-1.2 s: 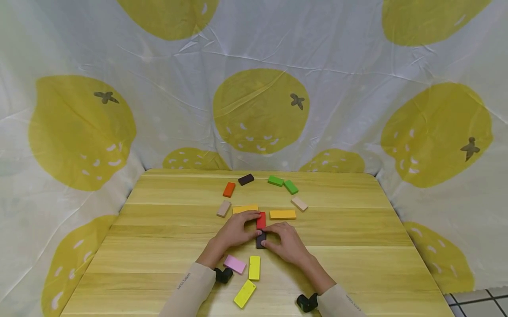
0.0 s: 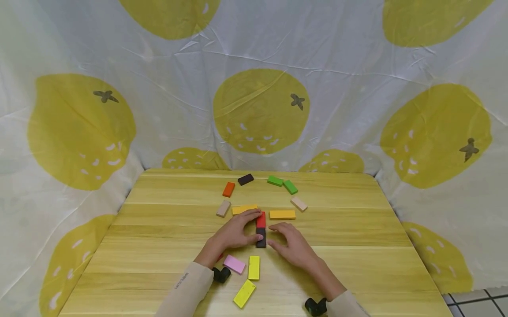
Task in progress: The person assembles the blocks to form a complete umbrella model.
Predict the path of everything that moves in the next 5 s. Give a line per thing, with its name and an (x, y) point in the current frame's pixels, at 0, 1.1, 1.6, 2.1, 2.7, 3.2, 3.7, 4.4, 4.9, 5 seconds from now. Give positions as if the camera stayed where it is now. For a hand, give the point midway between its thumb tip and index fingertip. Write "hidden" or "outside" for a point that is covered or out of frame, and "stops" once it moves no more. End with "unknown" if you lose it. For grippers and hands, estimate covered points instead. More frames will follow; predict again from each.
yellow block: (254, 268) (254, 268) (259, 265) (262, 261) stops
right hand: (263, 236) (247, 269) (251, 268) (256, 263) (257, 257) (257, 258) (257, 257) (258, 254) (272, 230) (274, 225)

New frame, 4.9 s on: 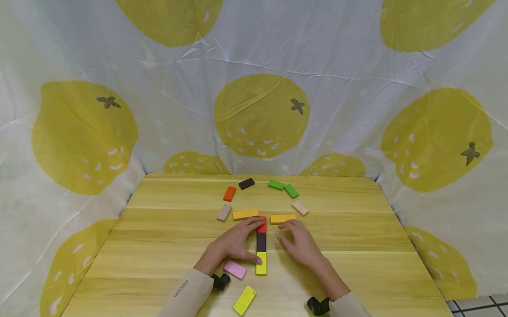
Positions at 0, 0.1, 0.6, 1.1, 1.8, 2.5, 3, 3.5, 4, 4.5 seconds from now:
long orange-yellow block: (283, 218) (283, 218) (281, 219) (278, 214) (273, 210) stops
right hand: (273, 234) (275, 229) (275, 223) (274, 218) (266, 217) (260, 223) (258, 228) (258, 233) stops

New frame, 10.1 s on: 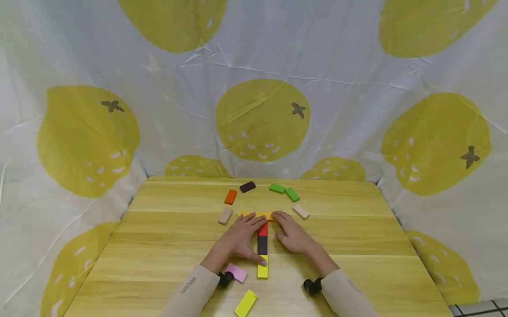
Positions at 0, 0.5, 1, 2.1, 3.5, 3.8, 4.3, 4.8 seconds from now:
right hand: (269, 224) (284, 216) (295, 214) (289, 215) (286, 214) stops

